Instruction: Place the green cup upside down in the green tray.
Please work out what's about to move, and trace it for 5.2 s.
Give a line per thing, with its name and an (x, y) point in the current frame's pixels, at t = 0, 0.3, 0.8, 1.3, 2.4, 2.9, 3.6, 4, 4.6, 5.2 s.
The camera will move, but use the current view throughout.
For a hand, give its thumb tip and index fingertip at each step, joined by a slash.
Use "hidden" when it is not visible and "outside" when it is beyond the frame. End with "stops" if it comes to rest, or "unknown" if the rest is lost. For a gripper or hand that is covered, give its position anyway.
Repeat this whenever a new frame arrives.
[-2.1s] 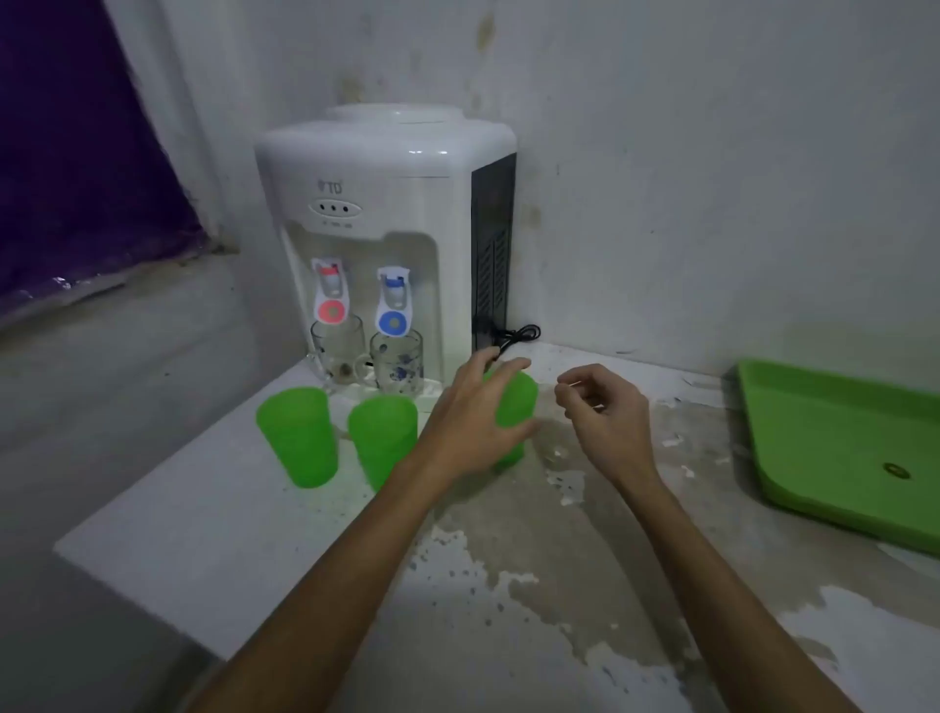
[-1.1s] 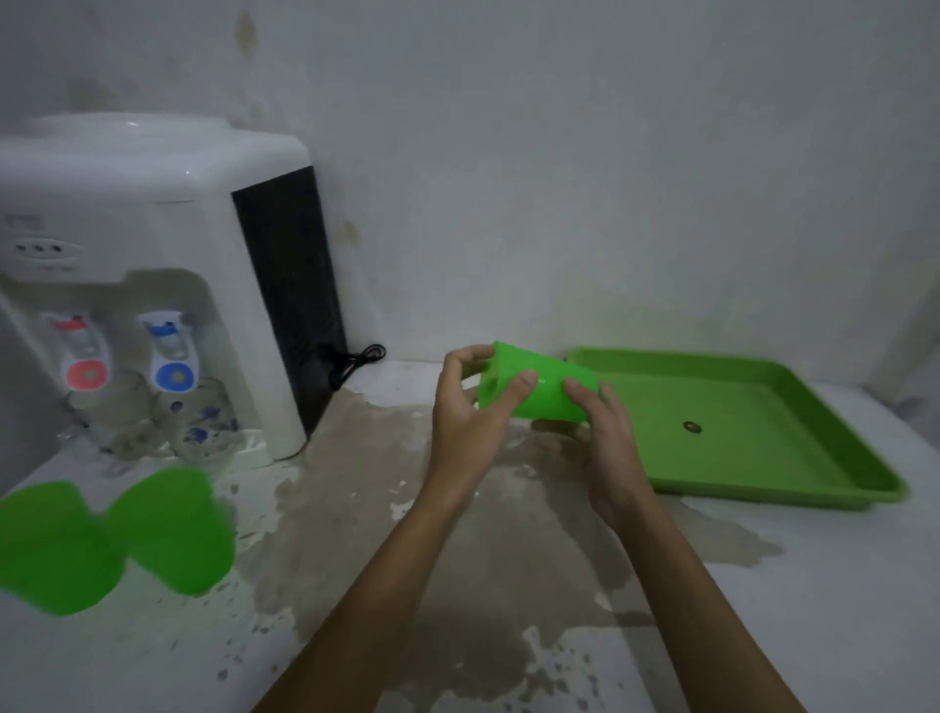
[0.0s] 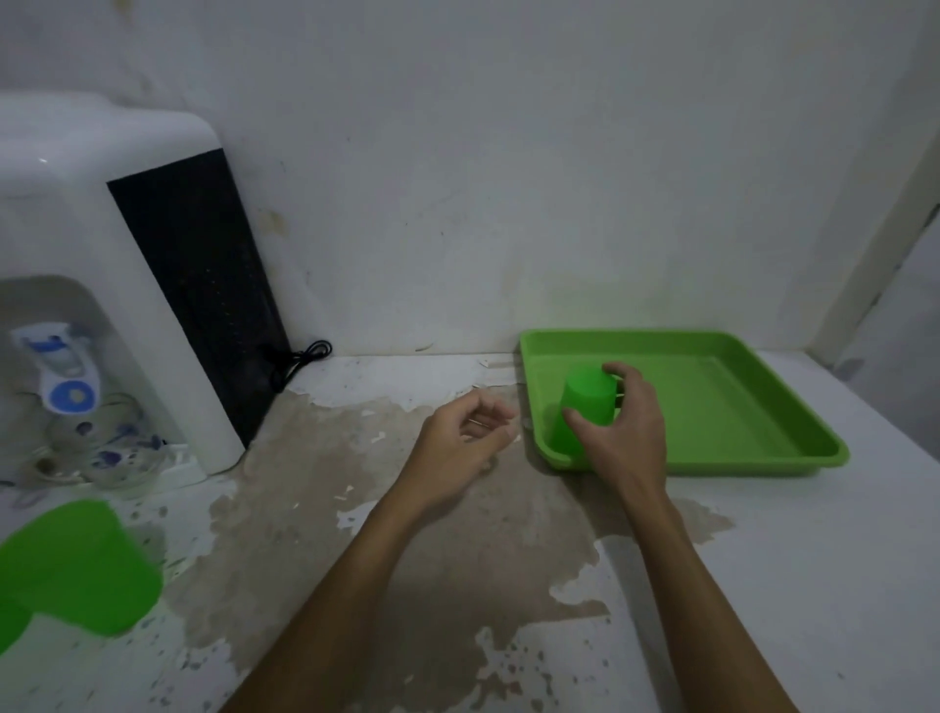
green plastic cup: (81, 567) (81, 567) (81, 567) (106, 558) (543, 413) (683, 413) (649, 410) (653, 411) (648, 417) (648, 417)
left hand: (513, 429)/(512, 421) (467, 439)/(470, 429) (180, 477)/(183, 466) (125, 554)/(107, 470) (567, 386)/(542, 357) (600, 403)/(592, 396) (585, 422)/(585, 403) (566, 416)/(568, 401) (284, 457)/(285, 450) (27, 545)/outside
right hand: (564, 411)/(604, 367) (552, 390)/(581, 354) (283, 447)/(281, 451) (157, 491)/(155, 497) (573, 422)/(546, 411) (699, 372)/(729, 365) (633, 401)/(658, 379) (640, 386)/(656, 372) (339, 416)/(333, 424) (130, 493)/(127, 507)

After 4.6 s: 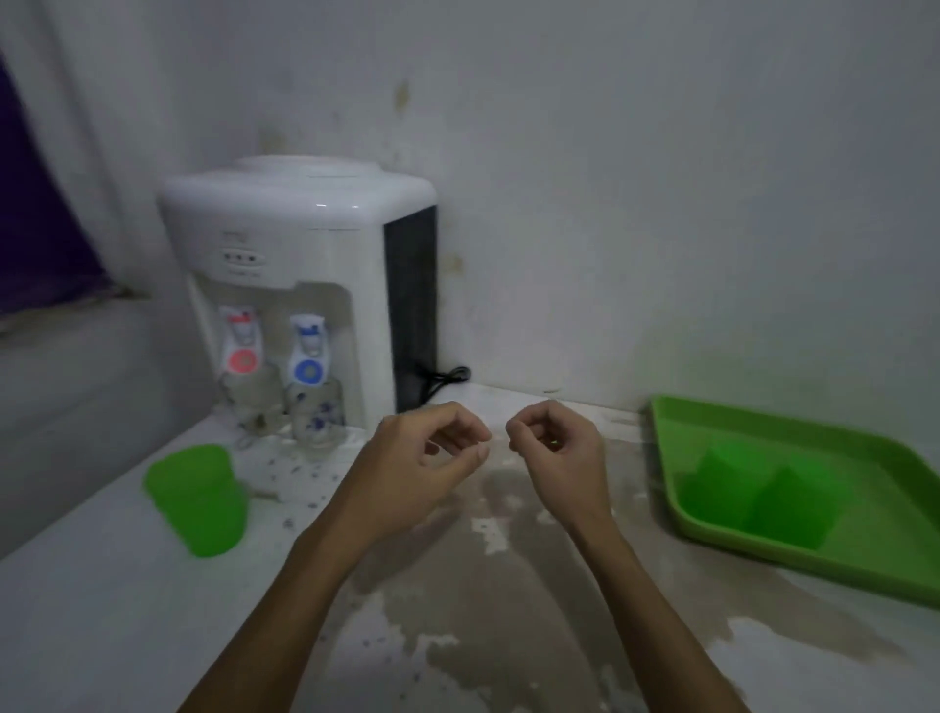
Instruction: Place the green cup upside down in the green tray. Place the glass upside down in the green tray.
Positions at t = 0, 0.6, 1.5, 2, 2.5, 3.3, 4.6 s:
green plastic cup: (198, 498) (198, 498) (374, 468) (698, 453) outside (906, 518) (895, 522)
left hand: (485, 450)/(490, 443) (281, 470)/(256, 411) (362, 447)/(390, 428) (675, 425)/(709, 421) (849, 468)/(868, 464) (816, 544)/(826, 464) (474, 437)/(485, 431)
right hand: (515, 430)/(512, 435) (350, 452)/(348, 461) (458, 462)/(459, 467) (683, 457)/(686, 435) outside (861, 511)/outside (535, 437)/(533, 435)

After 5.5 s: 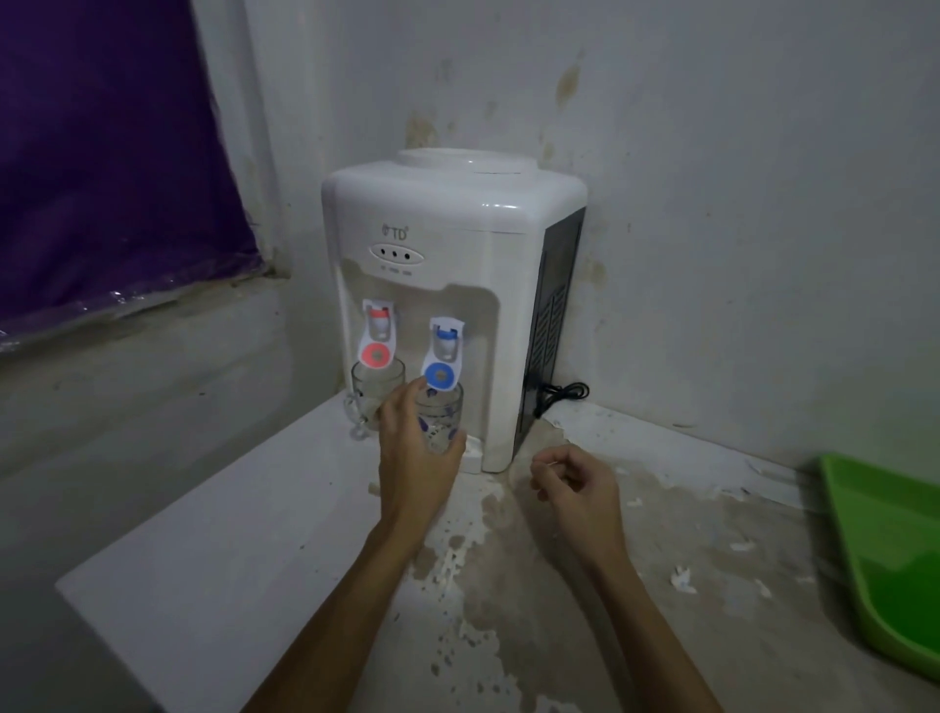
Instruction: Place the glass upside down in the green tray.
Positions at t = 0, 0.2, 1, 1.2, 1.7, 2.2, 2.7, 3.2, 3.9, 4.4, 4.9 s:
glass mug with blue flowers: (438, 415) (438, 413) (456, 441) (508, 449) (844, 478) outside outside (893, 512) (892, 517) stops
left hand: (461, 433)/(424, 381) (461, 430)/(420, 379) (483, 461)/(433, 399) (531, 471)/(488, 400) (893, 506)/(826, 413) outside (847, 523)/(851, 515) (840, 559)/(843, 545) (836, 559)/(844, 546) (803, 503)/(815, 496) (580, 448)/(590, 440)
right hand: (542, 469)/(533, 472) (552, 462)/(542, 465) (584, 459)/(576, 462) (591, 465)/(584, 464) (882, 487)/(792, 464) outside (900, 458)/outside (870, 501)/(912, 477) (883, 504)/(911, 483) (872, 444)/(873, 454) (593, 435)/(591, 442)

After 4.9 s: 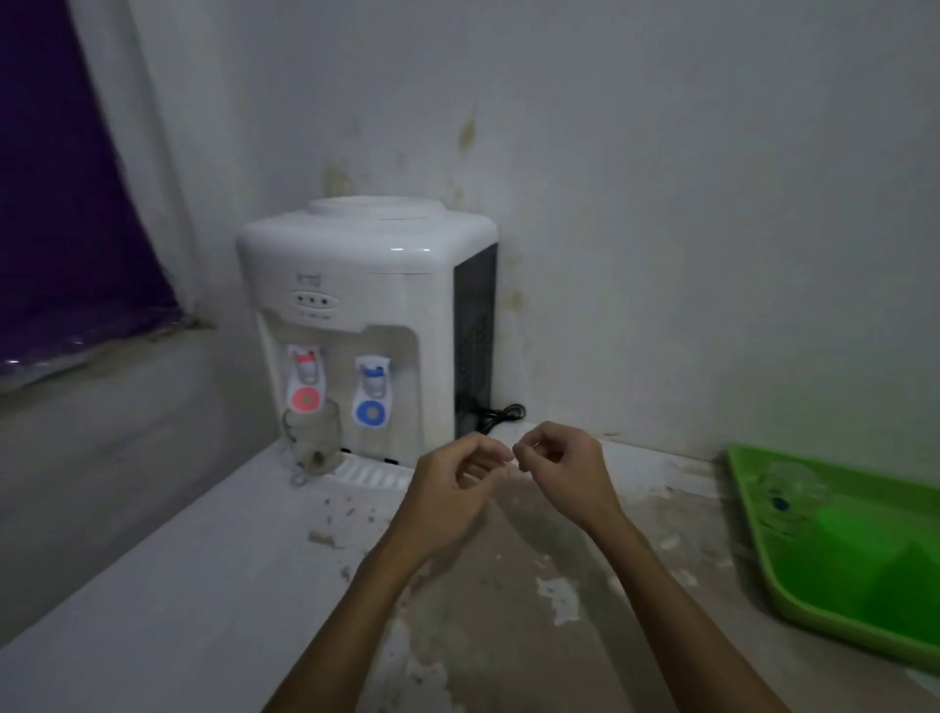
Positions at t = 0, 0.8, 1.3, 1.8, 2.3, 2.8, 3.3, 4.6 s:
clear glass mug with brown pattern: (313, 437) (321, 429) (324, 430) (316, 460) (443, 497) (747, 467) (937, 444) (872, 507)
left hand: (505, 468)/(512, 459) (363, 424)/(304, 384) (324, 438)/(314, 401) (311, 453)/(315, 440) (441, 478)/(440, 474) (775, 451)/(776, 460) (900, 428)/(887, 426) (832, 495)/(838, 483)
right hand: (520, 454)/(519, 460) (432, 490)/(438, 482) (430, 494)/(435, 483) (419, 493)/(420, 486) (461, 467)/(437, 493) (783, 437)/(709, 443) outside (847, 496)/(891, 481)

